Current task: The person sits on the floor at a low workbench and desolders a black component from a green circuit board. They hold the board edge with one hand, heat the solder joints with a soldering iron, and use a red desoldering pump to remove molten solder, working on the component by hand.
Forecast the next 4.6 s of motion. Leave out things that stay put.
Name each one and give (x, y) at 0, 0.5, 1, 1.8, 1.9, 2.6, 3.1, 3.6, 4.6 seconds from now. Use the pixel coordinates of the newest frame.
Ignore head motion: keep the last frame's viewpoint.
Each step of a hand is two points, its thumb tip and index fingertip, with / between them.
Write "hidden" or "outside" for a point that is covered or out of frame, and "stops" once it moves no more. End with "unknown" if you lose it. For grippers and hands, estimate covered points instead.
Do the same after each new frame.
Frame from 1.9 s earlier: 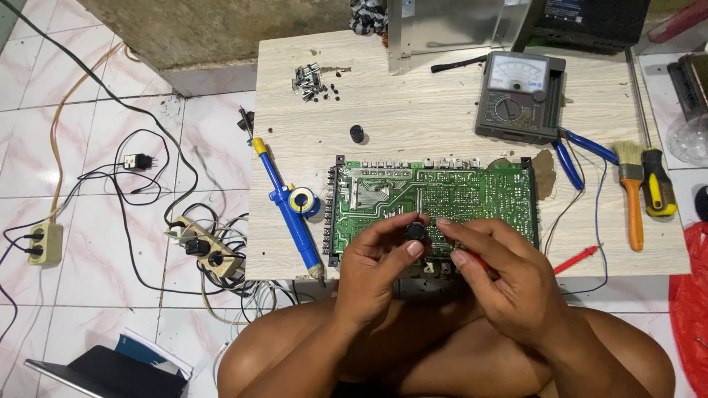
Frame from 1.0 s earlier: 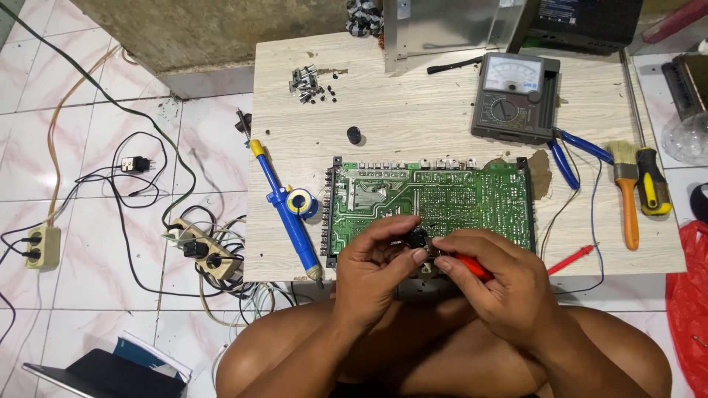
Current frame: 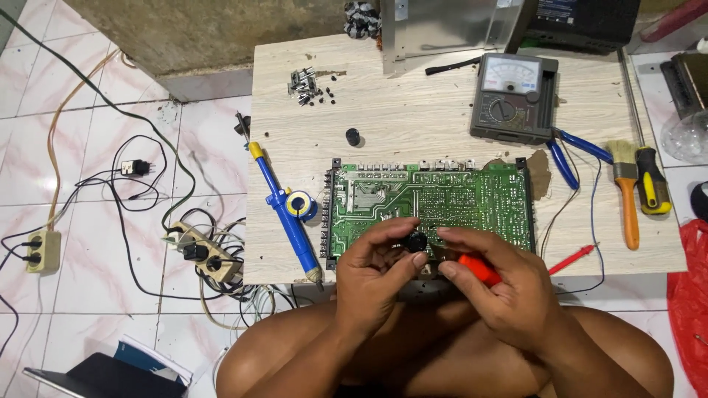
left hand: (419, 263)/(408, 231) (424, 268)/(413, 241) (424, 272)/(426, 237) (416, 265)/(416, 231) (418, 264)/(415, 232) (423, 267)/(413, 239) (418, 264)/(411, 233) (420, 268)/(410, 236) (424, 272)/(412, 245)
right hand: (448, 273)/(444, 234) (446, 275)/(435, 244) (455, 259)/(443, 231) (447, 277)/(442, 239) (445, 273)/(441, 237) (442, 271)/(429, 243) (450, 270)/(448, 232) (448, 274)/(442, 241) (451, 275)/(437, 248)

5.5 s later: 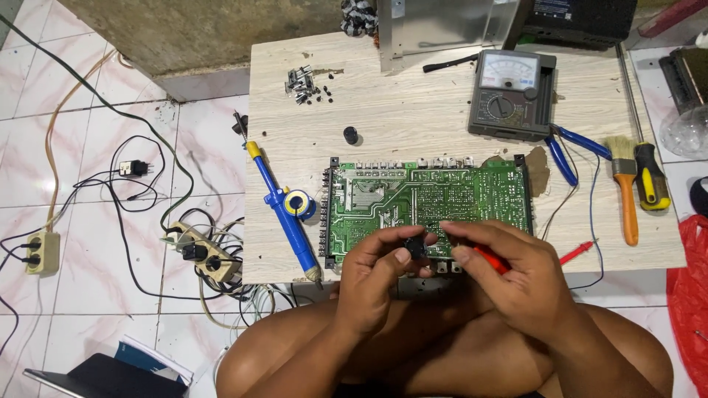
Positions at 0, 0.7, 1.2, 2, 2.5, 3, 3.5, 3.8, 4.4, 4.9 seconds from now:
red-handled utility knife: (489, 258) (475, 267) (477, 267) (474, 269) (494, 256) (478, 267) (472, 267) (472, 265) (493, 260) (477, 266)
left hand: (405, 257)/(418, 231) (412, 261)/(418, 232) (403, 251)/(400, 213) (411, 258)/(404, 231) (416, 261)/(411, 234) (407, 254)/(404, 223) (408, 255)/(401, 230) (408, 252)/(404, 227) (399, 244)/(401, 221) (420, 260)/(412, 223)
right hand: (461, 259)/(446, 228) (446, 275)/(443, 241) (446, 272)/(448, 250) (443, 271)/(445, 251) (459, 254)/(461, 233) (448, 270)/(442, 248) (442, 267)/(442, 246) (443, 267)/(439, 245) (462, 256)/(456, 233) (449, 265)/(445, 243)

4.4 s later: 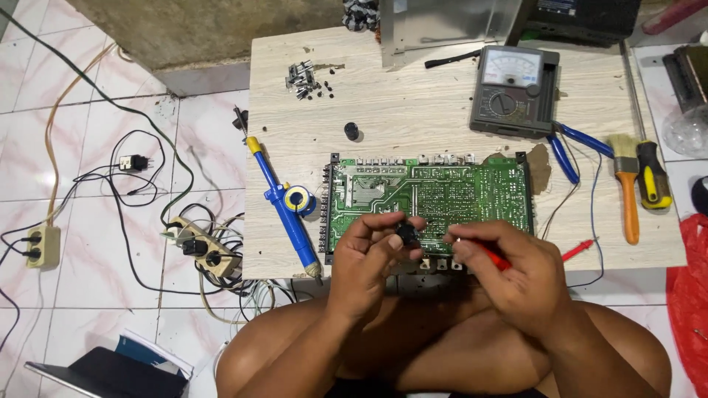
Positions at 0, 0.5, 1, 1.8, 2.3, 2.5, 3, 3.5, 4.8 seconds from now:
black cylindrical capacitor: (406, 232) (414, 233) stops
red-handled utility knife: (492, 256) (477, 263) (478, 265) (482, 263) (481, 265) (475, 271) (471, 272) (476, 267) (475, 265)
left hand: (398, 241)/(400, 218) (419, 257)/(411, 219) (418, 258)/(410, 224) (420, 260)/(414, 228) (419, 261)/(410, 228) (419, 261)/(410, 229) (415, 256)/(416, 223) (418, 259)/(417, 228) (416, 257)/(411, 227)
right hand: (462, 253)/(455, 230) (448, 262)/(444, 240) (450, 265)/(442, 246) (454, 264)/(446, 246) (451, 268)/(441, 250) (448, 273)/(439, 257) (447, 270)/(444, 256) (450, 265)/(449, 249) (450, 263)/(449, 246)

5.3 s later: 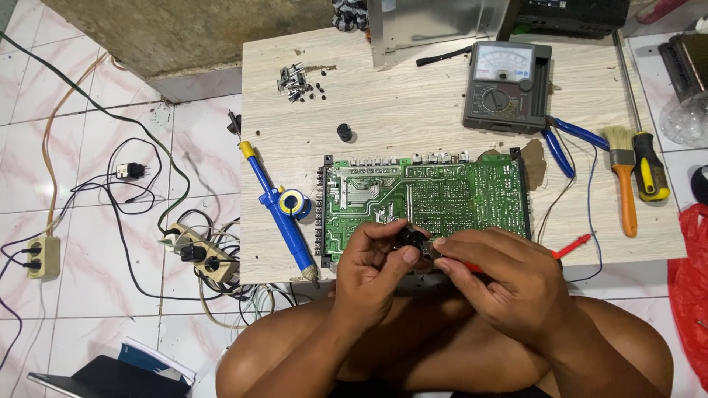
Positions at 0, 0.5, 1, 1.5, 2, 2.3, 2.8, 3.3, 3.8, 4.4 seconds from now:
black cylindrical capacitor: (412, 237) (409, 234) (409, 234) (408, 237) (411, 235) (400, 237) (389, 232) (377, 236) (432, 251) (333, 235)
red-handled utility knife: (470, 265) (470, 267) (467, 265) (466, 266) (476, 262) (471, 264) (510, 268) (527, 267) (505, 254) (580, 293)
left hand: (411, 257)/(403, 228) (408, 252)/(403, 222) (408, 254)/(397, 226) (409, 258)/(400, 231) (409, 255)/(401, 226) (404, 259)/(395, 227) (382, 247)/(377, 224) (369, 246)/(370, 215) (431, 269)/(425, 239) (331, 243)/(334, 215)
right hand: (445, 264)/(443, 248) (444, 268)/(443, 248) (440, 266)/(439, 247) (441, 267)/(427, 241) (446, 267)/(437, 234) (443, 263)/(432, 239) (484, 261)/(480, 246) (497, 264)/(497, 245) (477, 252)/(461, 223) (604, 246)/(572, 229)

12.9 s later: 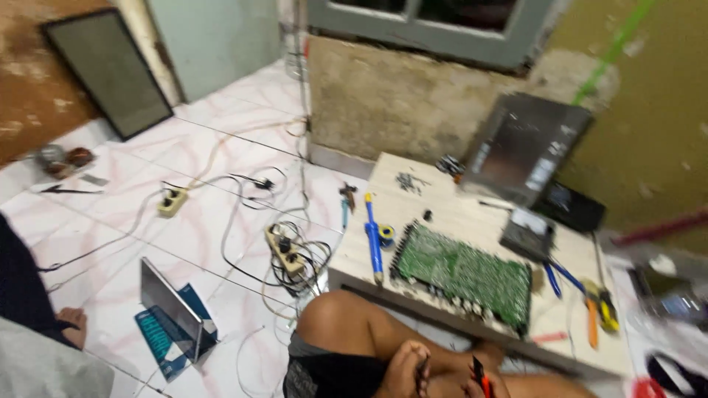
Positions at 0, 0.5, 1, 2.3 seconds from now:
black cylindrical capacitor: (420, 370) (403, 334) (461, 207) (500, 214)
red-handled utility knife: (482, 379) (493, 313) (506, 239) hidden
left hand: (419, 354)/(426, 355) (413, 334)/(413, 326) (463, 202)/(477, 190) (502, 224)/(506, 208)

